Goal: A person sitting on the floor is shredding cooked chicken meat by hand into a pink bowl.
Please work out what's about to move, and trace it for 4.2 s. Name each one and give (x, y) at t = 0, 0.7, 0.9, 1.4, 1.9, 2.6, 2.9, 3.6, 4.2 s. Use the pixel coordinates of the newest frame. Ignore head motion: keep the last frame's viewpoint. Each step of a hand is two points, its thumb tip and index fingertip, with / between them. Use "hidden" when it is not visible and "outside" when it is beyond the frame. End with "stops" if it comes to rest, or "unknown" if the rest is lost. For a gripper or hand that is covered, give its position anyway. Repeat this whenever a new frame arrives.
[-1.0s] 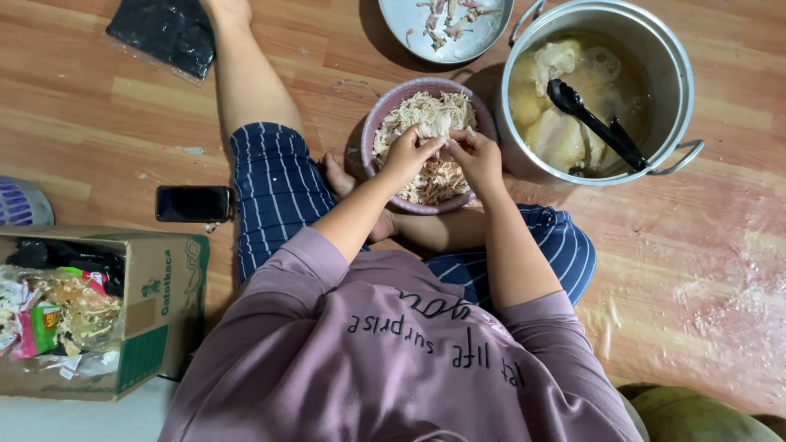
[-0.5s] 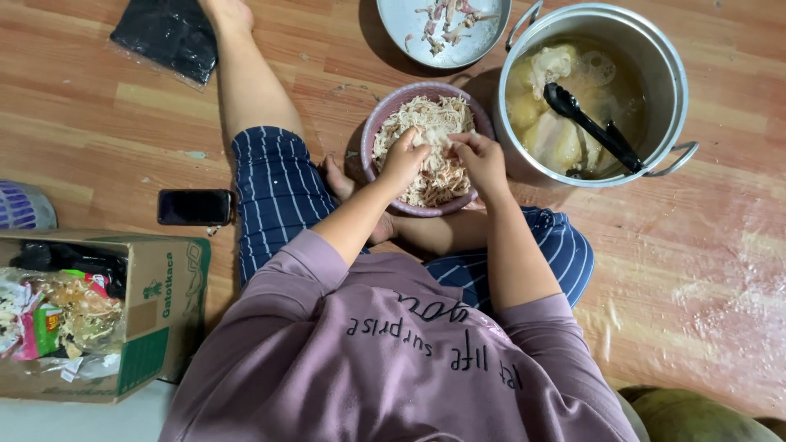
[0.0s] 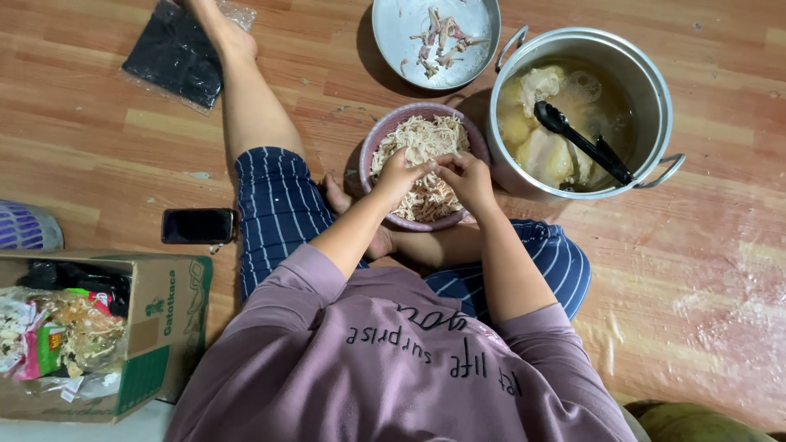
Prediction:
piece of cooked chicken meat: (421, 160) (420, 159) (415, 156) (419, 154) (420, 157) (407, 152) (412, 156) stops
left hand: (430, 166)/(419, 155) (428, 168)/(422, 160) (426, 163)/(418, 155) (428, 156)/(419, 163) (426, 162)/(417, 158) (415, 158)/(412, 150) (410, 156)/(408, 154) (419, 161)/(411, 154) (432, 170)/(422, 159)
right hand: (435, 174)/(435, 165) (449, 165)/(445, 163) (446, 162)/(438, 163) (443, 158)/(442, 157) (438, 162)/(440, 158) (453, 156)/(450, 152) (460, 154)/(458, 154) (454, 158)/(454, 152) (432, 162)/(433, 144)

